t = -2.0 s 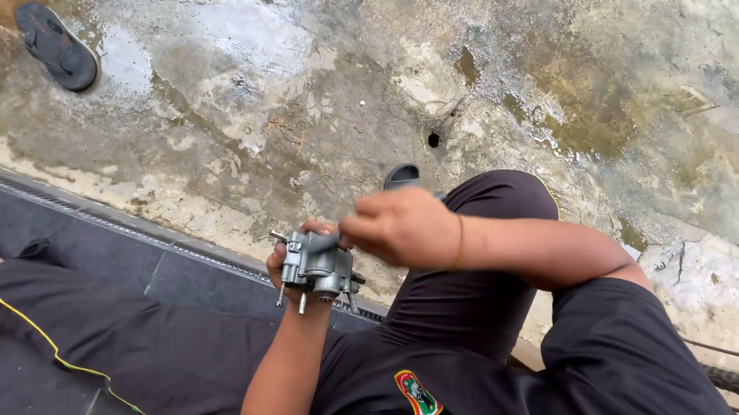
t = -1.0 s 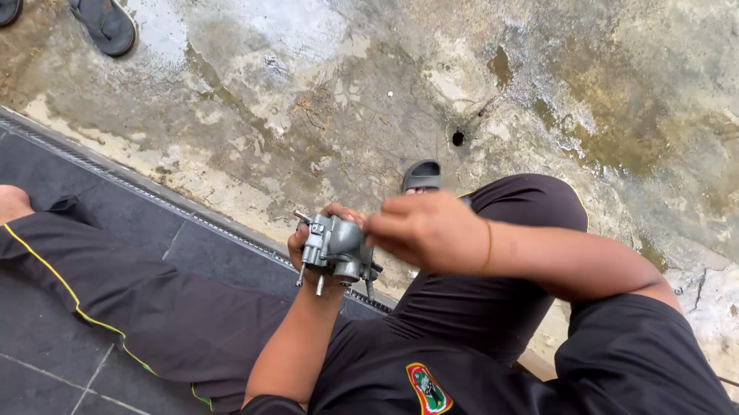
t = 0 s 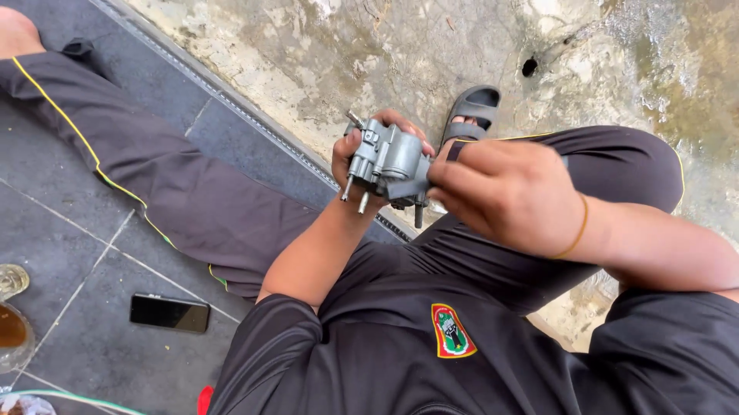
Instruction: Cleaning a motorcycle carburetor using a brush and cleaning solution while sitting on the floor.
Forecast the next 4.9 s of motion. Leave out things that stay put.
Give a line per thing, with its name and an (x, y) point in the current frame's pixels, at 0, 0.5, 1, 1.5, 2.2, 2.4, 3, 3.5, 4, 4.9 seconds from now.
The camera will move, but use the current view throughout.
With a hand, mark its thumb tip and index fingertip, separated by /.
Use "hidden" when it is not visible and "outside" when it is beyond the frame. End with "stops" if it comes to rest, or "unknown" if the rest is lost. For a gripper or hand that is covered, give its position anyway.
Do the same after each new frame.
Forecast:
grey metal carburetor: (389, 163) (382, 158) (373, 158) (356, 150) (348, 152) (349, 153) (357, 132) (365, 148) (367, 144) (351, 142)
small black brush: (416, 184) (424, 129) (421, 163) (411, 169) (415, 145) (408, 173) (403, 129) (385, 131) (405, 159) (371, 141)
left hand: (358, 135)/(406, 135) (346, 130)/(390, 120) (339, 129)/(386, 126) (317, 122)/(367, 116) (305, 124)/(359, 122) (306, 126)/(363, 125) (307, 102)/(347, 94) (335, 117)/(370, 114) (336, 117)/(373, 110) (320, 117)/(357, 110)
right hand: (432, 194)/(436, 178) (445, 148)/(441, 129) (430, 186)/(436, 165) (423, 189)/(425, 168) (436, 160)/(433, 145) (421, 193)/(421, 171) (438, 155)/(411, 118) (428, 168)/(403, 145) (451, 192)/(422, 167) (414, 175)/(388, 152)

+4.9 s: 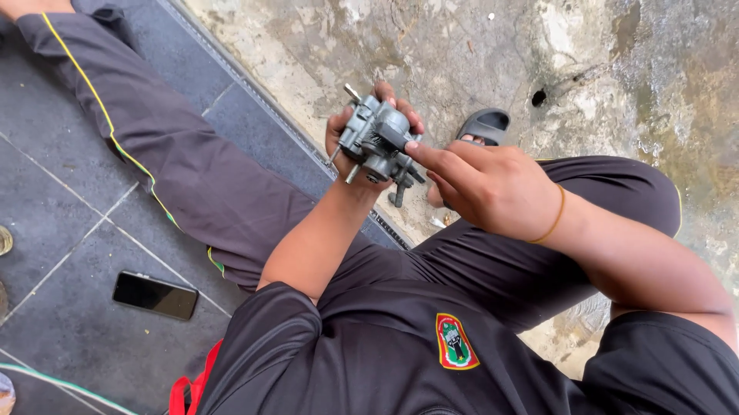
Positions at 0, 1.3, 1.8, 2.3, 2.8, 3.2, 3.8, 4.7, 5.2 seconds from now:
grey metal carburetor: (378, 138) (389, 140) (378, 137) (373, 148) (376, 147) (366, 149) (380, 151) (385, 129) (382, 131)
small black brush: (398, 139) (404, 168) (411, 166) (413, 131) (424, 140) (423, 146) (413, 139) (420, 165) (412, 177)
left hand: (352, 110)/(388, 109) (361, 116)/(397, 110) (349, 113)/(386, 107) (341, 120)/(383, 113) (344, 121)/(384, 115) (335, 119)/(375, 119) (352, 122)/(388, 118) (338, 109)/(393, 87) (343, 116)/(384, 96)
right hand: (434, 179)/(415, 152) (455, 185)/(419, 174) (440, 190)/(425, 169) (454, 156)/(428, 141) (466, 168)/(441, 149) (454, 169)/(438, 152) (450, 172)/(431, 151) (457, 192)/(435, 173) (456, 203)/(427, 184)

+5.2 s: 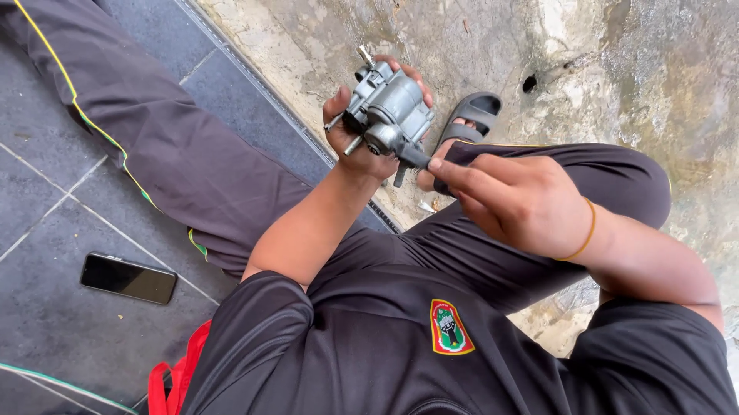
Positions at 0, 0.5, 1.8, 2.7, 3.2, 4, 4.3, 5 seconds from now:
grey metal carburetor: (388, 108) (389, 107) (381, 100) (384, 102) (390, 108) (390, 111) (388, 110) (397, 126)
small black brush: (419, 159) (421, 159) (435, 118) (429, 138) (443, 108) (414, 141) (426, 129) (440, 112)
left hand: (347, 90)/(391, 70) (347, 92)/(383, 62) (341, 84)/(369, 54) (342, 85)/(372, 54) (348, 91)/(374, 59) (350, 95)/(382, 60) (357, 100)/(378, 53) (394, 132)/(405, 94)
right hand: (465, 187)/(435, 167) (465, 187)/(437, 169) (475, 155)/(450, 132) (469, 163)/(445, 147) (477, 141)/(460, 120) (451, 172)/(430, 151) (472, 154)/(443, 138) (474, 153)/(450, 136)

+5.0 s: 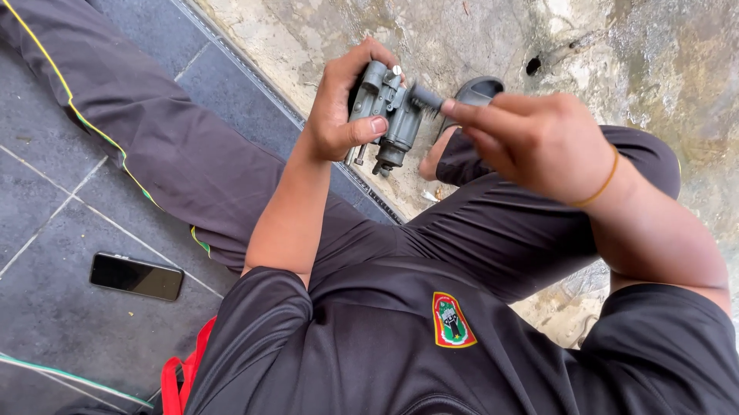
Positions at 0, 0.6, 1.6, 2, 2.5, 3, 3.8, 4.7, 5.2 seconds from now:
grey metal carburetor: (387, 115) (382, 127) (385, 134) (393, 145) (396, 146) (399, 146) (404, 127) stops
small black brush: (432, 100) (417, 131) (430, 120) (438, 123) (441, 122) (443, 120) (444, 92) (418, 118) (426, 117)
left hand: (384, 122)/(394, 82) (385, 140)/(401, 101) (375, 133)/(405, 104) (383, 146)/(415, 113) (387, 147)/(416, 115) (389, 148)/(418, 117) (391, 101)/(419, 96) (407, 101)/(425, 96) (398, 94)/(420, 92)
right hand: (468, 141)/(443, 124) (465, 154)/(433, 139) (460, 121)/(458, 112) (466, 100)/(452, 106) (473, 100)/(453, 103) (483, 83)/(458, 102) (470, 90)/(464, 84) (438, 125)/(425, 123) (456, 101)/(441, 110)

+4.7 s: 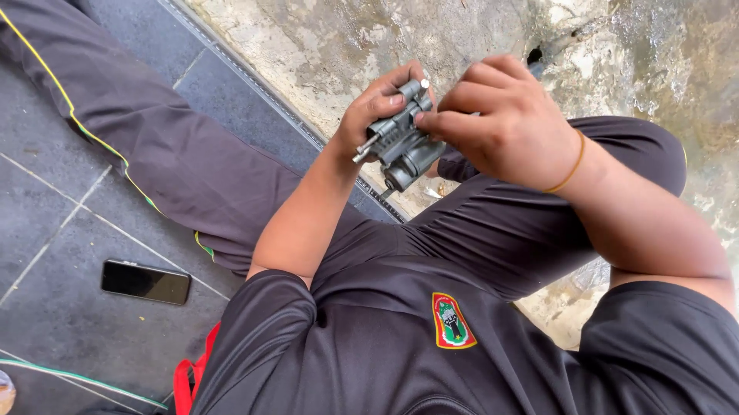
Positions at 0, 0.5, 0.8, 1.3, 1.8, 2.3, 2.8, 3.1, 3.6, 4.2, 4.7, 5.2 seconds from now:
grey metal carburetor: (402, 136) (401, 131) (393, 116) (386, 104) (384, 95) (388, 100) (395, 107) (399, 121) (398, 120) (380, 99) (369, 96) (355, 105)
small black brush: (413, 116) (422, 116) (408, 120) (420, 120) (420, 128) (428, 132) (425, 132) (444, 97) (448, 97) (424, 141) (422, 116) (454, 81)
left hand: (402, 100)/(420, 94) (392, 93)/(415, 90) (372, 84)/(414, 79) (341, 72)/(394, 52) (358, 87)/(376, 45) (378, 108)/(393, 64) (384, 116)/(401, 71) (391, 133)/(410, 91) (390, 127)/(409, 85) (358, 90)/(383, 60) (331, 83)/(366, 47) (313, 87)/(364, 60)
right hand: (433, 123)/(421, 121) (451, 98)/(436, 108) (436, 127)/(439, 133) (452, 125)/(444, 134) (448, 140)/(443, 123) (458, 137)/(453, 125) (451, 138)/(446, 125) (471, 94)/(472, 93) (476, 93)/(472, 93) (431, 161)/(444, 133) (436, 140)/(442, 129) (464, 101)/(470, 90)

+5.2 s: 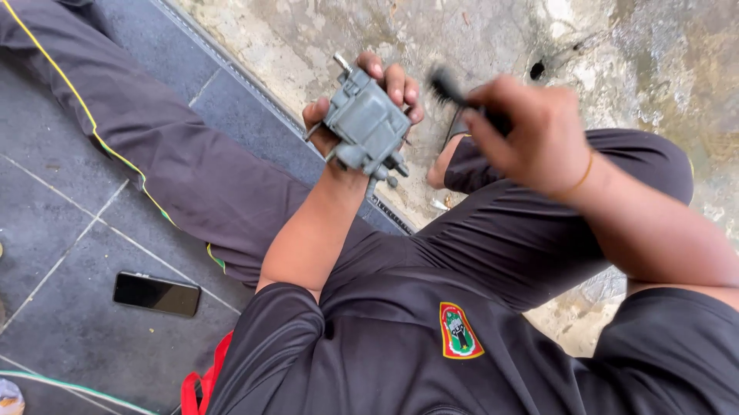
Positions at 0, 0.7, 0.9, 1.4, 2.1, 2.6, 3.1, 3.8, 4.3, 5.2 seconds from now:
grey metal carburetor: (365, 121) (360, 139) (391, 152) (387, 140) (366, 123) (364, 113) (354, 107) (351, 102) (350, 104) (358, 107)
small black brush: (460, 97) (436, 154) (437, 134) (439, 136) (420, 133) (438, 111) (424, 123) (411, 118) (417, 125) (416, 131)
left hand: (325, 105)/(373, 79) (319, 118)/(369, 93) (354, 129)/(402, 104) (348, 119)/(399, 98) (322, 106)/(367, 86) (319, 100)/(363, 75) (310, 95)/(355, 71) (305, 91)/(350, 66) (304, 90)/(350, 66) (314, 90)/(360, 69)
right hand: (469, 116)/(475, 105) (439, 173)/(452, 160) (441, 151)/(456, 146) (443, 149)/(460, 149) (422, 150)/(443, 154) (455, 108)/(452, 100) (448, 122)/(439, 114) (428, 112)/(428, 109) (440, 118)/(431, 120) (445, 122)/(436, 123)

